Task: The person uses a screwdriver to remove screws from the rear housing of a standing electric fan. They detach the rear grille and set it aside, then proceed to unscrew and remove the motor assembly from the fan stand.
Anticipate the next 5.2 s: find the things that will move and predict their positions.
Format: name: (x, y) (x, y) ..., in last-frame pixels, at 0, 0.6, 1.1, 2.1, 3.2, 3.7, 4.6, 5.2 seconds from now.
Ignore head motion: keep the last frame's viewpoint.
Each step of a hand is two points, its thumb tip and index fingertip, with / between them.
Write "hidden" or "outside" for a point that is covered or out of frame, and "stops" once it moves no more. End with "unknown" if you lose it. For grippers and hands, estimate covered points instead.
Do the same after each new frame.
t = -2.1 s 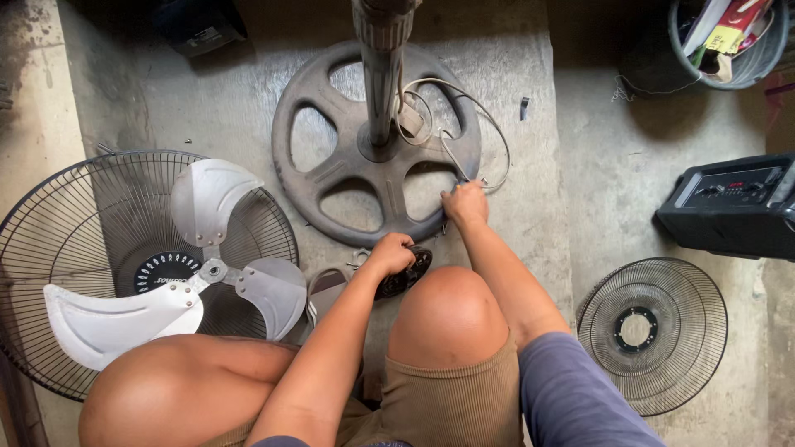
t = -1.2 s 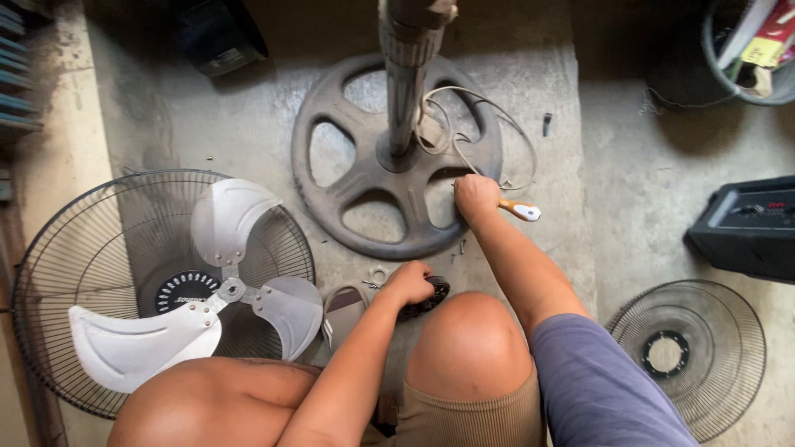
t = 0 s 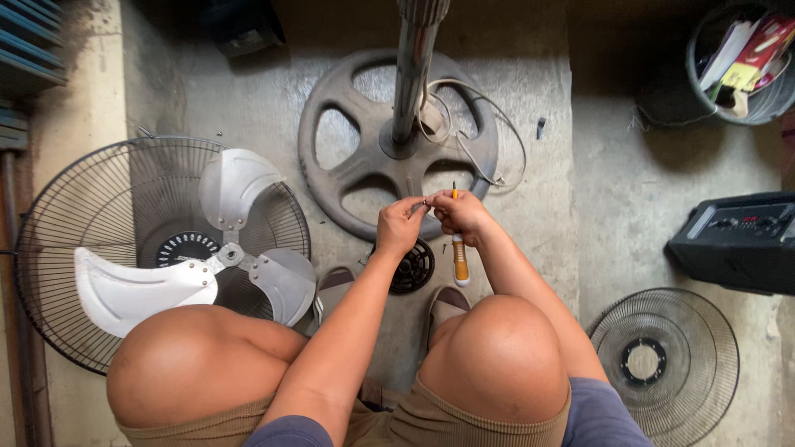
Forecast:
orange and white screwdriver: (457, 237) (485, 234) (485, 233) (488, 254) (445, 214) (439, 215) (499, 236) (508, 220)
bunch of small metal screws: (421, 205) (394, 238) (401, 228) (426, 190) (411, 194) (408, 191) (423, 208) (443, 239)
left hand: (425, 208)/(424, 200) (398, 222)/(402, 230) (388, 218)/(395, 229) (412, 155)/(450, 147) (391, 150)/(448, 151) (404, 160)/(448, 158) (428, 185)/(443, 194) (447, 222)/(450, 228)
right hand: (435, 201)/(434, 206) (444, 229)/(443, 224) (440, 233)/(438, 232) (481, 172)/(459, 174) (415, 203)/(417, 192) (413, 203)/(415, 191) (466, 171)/(460, 177) (479, 167)/(473, 173)

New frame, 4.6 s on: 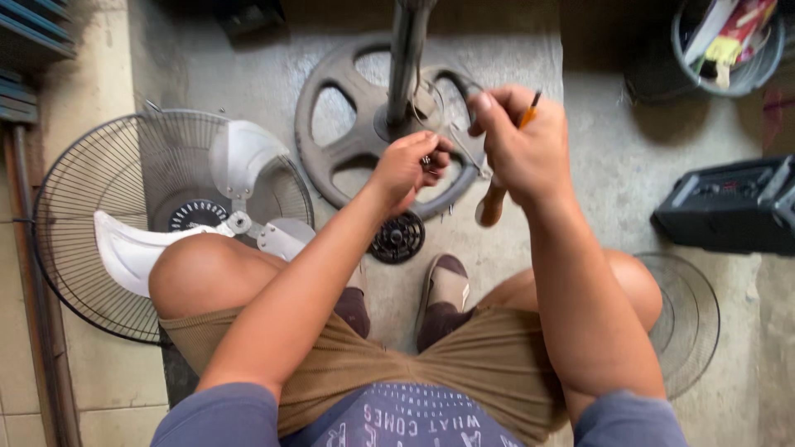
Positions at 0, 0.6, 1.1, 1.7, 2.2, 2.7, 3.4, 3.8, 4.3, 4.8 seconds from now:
orange and white screwdriver: (507, 164) (512, 161) (449, 175) (427, 209) (438, 189) (482, 224) (498, 264) (481, 259) (480, 262) (475, 264)
round black vented motor cover: (396, 236) (396, 236) (396, 236) (387, 220) (399, 207) (463, 174) (505, 192) (522, 191) stops
bunch of small metal screws: (426, 163) (441, 206) hidden hidden hidden hidden hidden hidden (464, 205) (464, 205)
left hand: (431, 139)/(445, 149) (445, 189)/(448, 195) (419, 167)/(425, 180) (362, 182)/(374, 189) (362, 182)/(370, 189) (408, 176)/(413, 186) (472, 206)/(473, 207) (477, 209)/(481, 204) (450, 207)/(457, 195) (448, 214)/(458, 197)
right hand: (476, 100)/(469, 109) (484, 108)/(478, 117) (440, 193)/(446, 191) (412, 218)/(424, 205) (424, 196)/(429, 198) (484, 188)/(485, 195) (505, 218)/(509, 227) (482, 211)/(487, 225) (489, 215)/(493, 223) (480, 212)/(485, 218)

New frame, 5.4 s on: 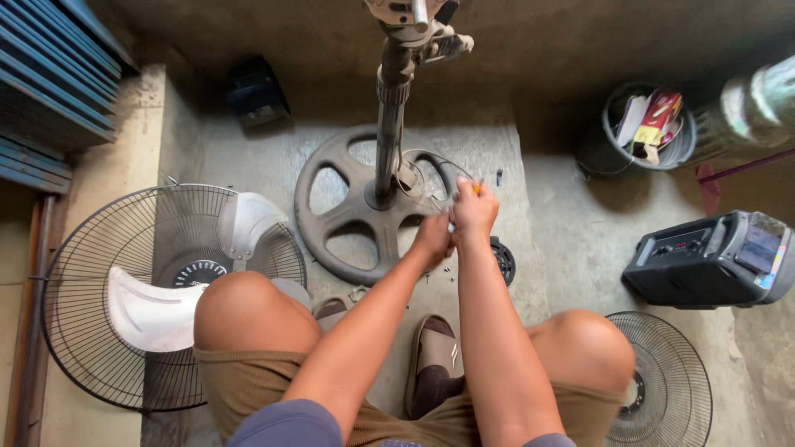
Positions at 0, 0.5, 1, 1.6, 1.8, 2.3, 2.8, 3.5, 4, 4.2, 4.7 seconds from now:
orange and white screwdriver: (472, 195) (476, 154) (514, 81) (513, 77) (504, 79) (459, 123) (466, 115) (513, 99) (559, 99) (554, 101) (504, 100)
fan stand with round base and exposed motor: (390, 118) (390, 118) (398, 100) (396, 98) (397, 103) (416, 123) (426, 130) (424, 97) (400, 76) (402, 74) (406, 74)
left hand: (448, 202)/(460, 221) (444, 150)/(437, 139) (419, 29)/outside outside (404, 2)/outside (428, 31)/outside (416, 61)/outside (432, 97)/(430, 75) (416, 51)/(407, 56) (417, 44)/(407, 47) (425, 48)/(398, 54)
right hand: (462, 178)/(461, 183) (468, 179)/(449, 167) (467, 91)/(461, 102) (462, 80)/(461, 86) (452, 83)/(451, 83) (421, 112)/(430, 87) (424, 113)/(436, 89) (469, 110)/(470, 91) (512, 103)/(513, 88) (509, 107)/(510, 92) (463, 112)/(463, 98)

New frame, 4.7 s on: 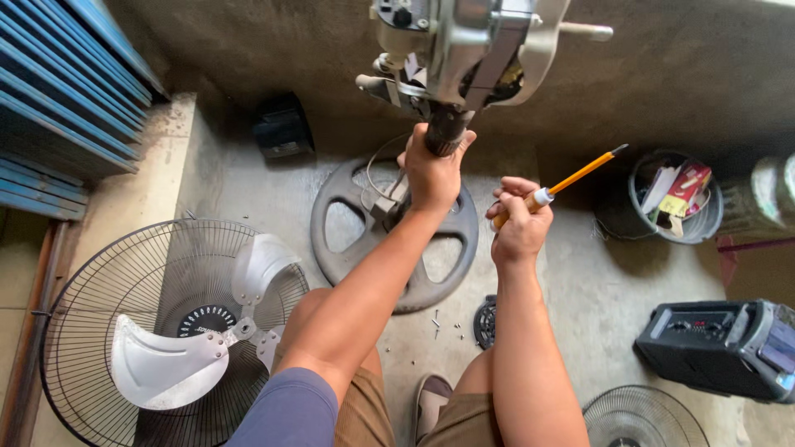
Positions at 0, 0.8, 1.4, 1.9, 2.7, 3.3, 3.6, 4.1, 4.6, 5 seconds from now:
orange and white screwdriver: (551, 191) (484, 168) (468, 163) (458, 171) (475, 165) (476, 158) stops
left hand: (473, 134)/(444, 138) (462, 160)/(454, 129) (433, 155)/(432, 115) (392, 72)/(402, 38) (413, 75)/(417, 46) (396, 76)/(411, 51) (395, 71)/(408, 50) (397, 70)/(405, 55) (401, 67)/(406, 49) (404, 62)/(407, 48)
right hand: (506, 197)/(507, 183) (445, 174)/(450, 152) (439, 172)/(444, 162) (430, 171)/(435, 167) (445, 166)/(446, 158) (450, 159)/(449, 160) stops

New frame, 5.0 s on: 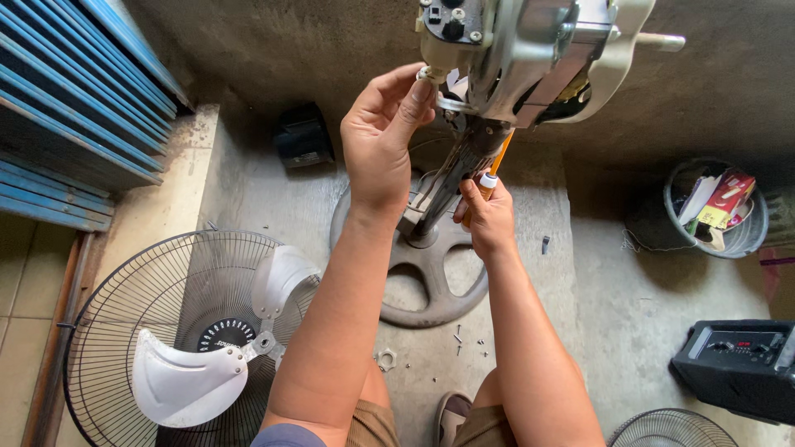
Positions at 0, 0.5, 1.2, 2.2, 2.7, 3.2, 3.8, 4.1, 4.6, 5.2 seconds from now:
orange and white screwdriver: (491, 176) (487, 176) (472, 174) (466, 178) (463, 180) (465, 179) (471, 180) (474, 184) (480, 182) (488, 178)
fan stand with round base and exposed motor: (472, 155) (463, 155) (475, 170) (477, 136) (453, 126) (462, 134) (467, 132) (463, 134) (461, 144) (489, 137)
left hand: (424, 88)/(427, 73) (528, 45)/outside (577, 6)/(503, 76) (578, 134)/(451, 62) (530, 105)/(437, 53) (528, 119)/(451, 67) (532, 117)/(451, 68) (533, 121)/(451, 69) (502, 137)/(444, 82) (476, 120)/(460, 81)
right hand: (467, 181)/(468, 183) (455, 186)/(463, 176) (440, 188)/(445, 184) (439, 190)/(442, 178) (428, 183)/(439, 167) (432, 180)/(442, 164) (435, 181)/(444, 168) (436, 182)/(443, 172) (441, 186)/(446, 171) (452, 183)/(458, 168)

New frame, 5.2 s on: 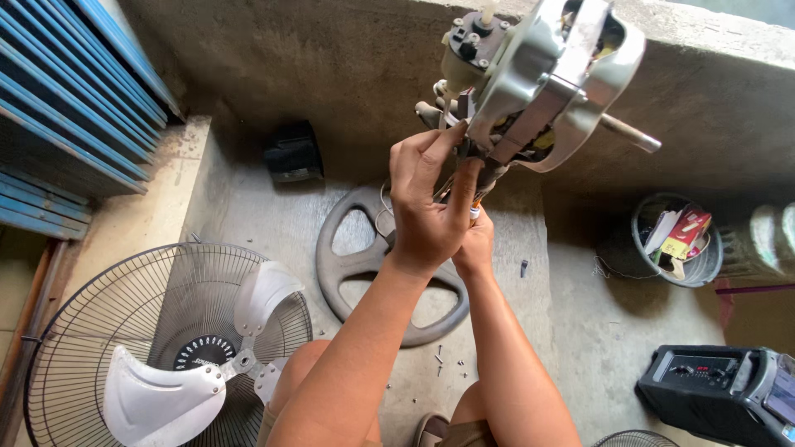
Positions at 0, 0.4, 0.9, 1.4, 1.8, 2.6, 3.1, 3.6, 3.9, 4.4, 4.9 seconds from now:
orange and white screwdriver: (476, 209) (475, 211) (476, 211) (472, 214) (463, 219) (460, 218) (456, 215) (453, 218) (451, 218) (453, 221) (442, 220)
fan stand with round base and exposed motor: (482, 174) (478, 181) (476, 181) (465, 188) (448, 200) (465, 186) (452, 186) (441, 187) (442, 188) (441, 196) (435, 196)
small black capacitor with wires: hidden hidden hidden hidden hidden hidden (411, 96) (372, 82) (377, 79) (390, 90) hidden
left hand: (476, 163)/(463, 126) (456, 154)/(429, 119) (432, 156)/(427, 107) (432, 135)/(446, 106) (399, 132)/(424, 122) (435, 130)/(414, 79) (431, 101)/(407, 69) (400, 92)/(345, 62) (387, 90)/(370, 75) (381, 97)/(386, 87) (435, 223)/(419, 195)
right hand: (442, 211)/(447, 197) (442, 213)/(448, 198) (444, 215)/(453, 203) (440, 219)/(446, 208) (425, 223)/(434, 206) (425, 225)/(432, 223) (424, 223)/(428, 216) (418, 220)/(423, 217) (416, 223)/(423, 206) (416, 225)/(424, 206) (417, 228)/(418, 216)

